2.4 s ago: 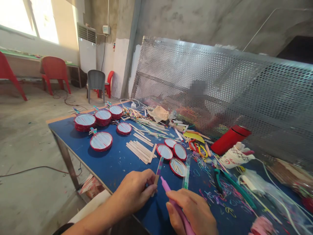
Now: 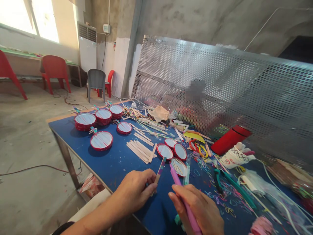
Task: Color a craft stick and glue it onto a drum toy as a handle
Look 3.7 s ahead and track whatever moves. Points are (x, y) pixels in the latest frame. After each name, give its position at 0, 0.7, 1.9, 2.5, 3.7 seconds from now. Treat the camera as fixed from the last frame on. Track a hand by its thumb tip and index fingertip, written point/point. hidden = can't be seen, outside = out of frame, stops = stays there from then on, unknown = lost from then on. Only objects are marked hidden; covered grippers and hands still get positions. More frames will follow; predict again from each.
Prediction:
purple marker pen: (184, 199) (183, 202) (175, 201) (174, 200) hidden
right hand: (177, 193)/(174, 188) (180, 200)/(175, 193) (171, 202)/(168, 192) (170, 202)/(167, 191) unknown

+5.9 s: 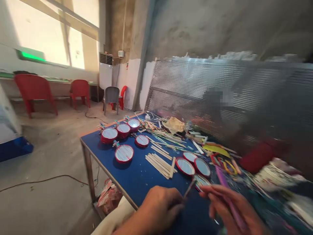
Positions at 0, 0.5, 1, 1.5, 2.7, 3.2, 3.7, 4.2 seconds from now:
purple marker pen: (228, 196) (232, 194) (232, 196) (265, 193) (220, 184) (233, 231) (213, 225) (212, 227)
left hand: (180, 208)/(184, 207) (181, 202)/(182, 210) (183, 203)/(182, 209) (182, 202)/(183, 209) (184, 208)/(185, 213) (182, 200)/(179, 205) stops
right hand: (213, 198)/(210, 187) (214, 190)/(213, 184) (215, 192)/(213, 186) (240, 190)/(239, 179) (202, 183)/(203, 180) outside/(214, 211) (206, 216)/(205, 215) (207, 222)/(200, 215)

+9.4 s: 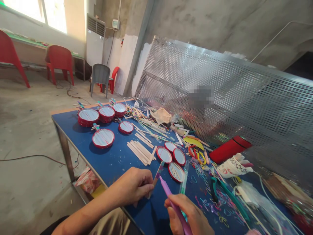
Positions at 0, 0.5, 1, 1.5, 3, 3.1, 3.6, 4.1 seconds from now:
wooden craft stick with teal and purple bands: (156, 178) (155, 177) (155, 177) (160, 192) stops
purple marker pen: (175, 207) (186, 201) (197, 196) (192, 181) (195, 181) (195, 181) (196, 180) (194, 179)
left hand: (153, 186)/(151, 192) (155, 185)/(151, 190) (154, 184)/(151, 189) (155, 195)/(157, 200) (153, 196)/(155, 201) (153, 197)/(155, 202) (152, 194)/(152, 201) (154, 195)/(153, 203)

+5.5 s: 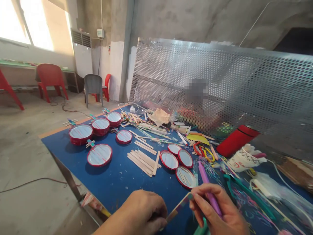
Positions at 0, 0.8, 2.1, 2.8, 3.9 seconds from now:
wooden craft stick with teal and purple bands: (176, 211) (162, 192) stops
purple marker pen: hidden (220, 191) (215, 186) (213, 190) (213, 215)
left hand: (161, 224)/(167, 223) (158, 204)/(155, 211) (158, 203)/(154, 209) (158, 204)/(154, 210) (162, 200)/(161, 213)

